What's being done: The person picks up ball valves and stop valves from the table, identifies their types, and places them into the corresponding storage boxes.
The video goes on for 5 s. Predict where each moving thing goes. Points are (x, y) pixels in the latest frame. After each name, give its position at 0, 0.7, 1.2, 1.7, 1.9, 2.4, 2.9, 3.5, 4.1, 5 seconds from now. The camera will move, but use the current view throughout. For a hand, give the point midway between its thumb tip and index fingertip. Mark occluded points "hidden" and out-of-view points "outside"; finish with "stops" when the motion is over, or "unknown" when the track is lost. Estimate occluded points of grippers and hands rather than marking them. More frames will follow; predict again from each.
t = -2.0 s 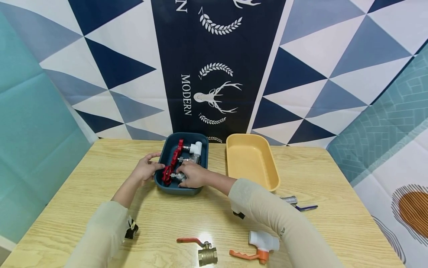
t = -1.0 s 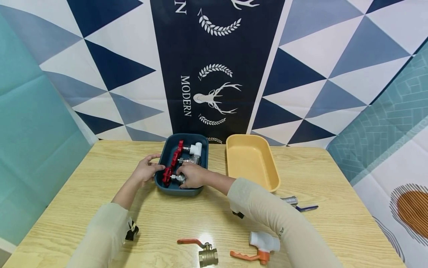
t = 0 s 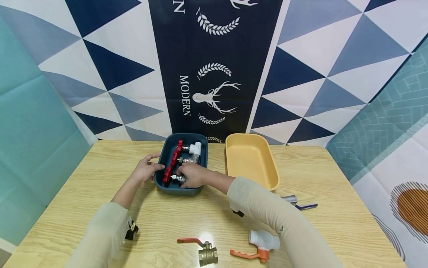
left hand: (169, 160) (169, 160) (169, 160) (169, 160) (170, 161) (166, 155) (170, 148) (187, 145) (203, 146) (221, 149)
right hand: (186, 182) (186, 181) (187, 182) (187, 178) (189, 176) (196, 170) (208, 166) (229, 164) (251, 168) (278, 173)

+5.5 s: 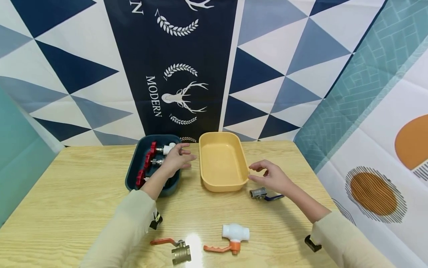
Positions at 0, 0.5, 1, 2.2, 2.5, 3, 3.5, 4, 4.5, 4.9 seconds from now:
silver ball valve with blue lever: (261, 194) (261, 194) (261, 193) (261, 192) (261, 192) (261, 188) (261, 184) (261, 177) (261, 173) (259, 169)
left hand: (199, 150) (204, 152) (206, 154) (210, 158) stops
right hand: (256, 173) (261, 184) (261, 189) (263, 196) (262, 195) (262, 192) (263, 188) (264, 181) (264, 176) (263, 173)

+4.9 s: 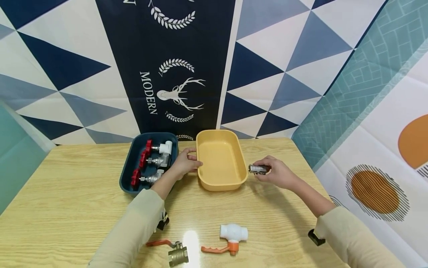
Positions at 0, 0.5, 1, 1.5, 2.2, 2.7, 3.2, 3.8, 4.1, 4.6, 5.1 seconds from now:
silver ball valve with blue lever: (259, 169) (258, 165) (256, 161) (251, 157) (241, 153) (235, 149) (230, 148) (224, 143) (221, 143) (216, 142) (214, 142)
right hand: (262, 172) (261, 167) (258, 163) (253, 160) (243, 154) (237, 151) (232, 150) (227, 146) (224, 145) (219, 145) (217, 144)

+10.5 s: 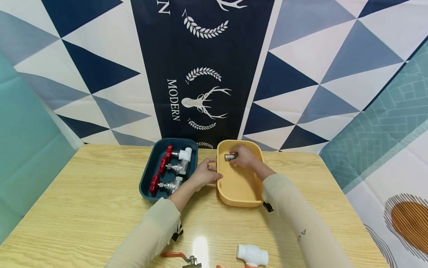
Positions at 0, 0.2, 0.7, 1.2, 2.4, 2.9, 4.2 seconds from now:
right hand: (237, 158) (238, 158) (240, 158) (243, 157) (250, 173) (253, 181) (247, 218)

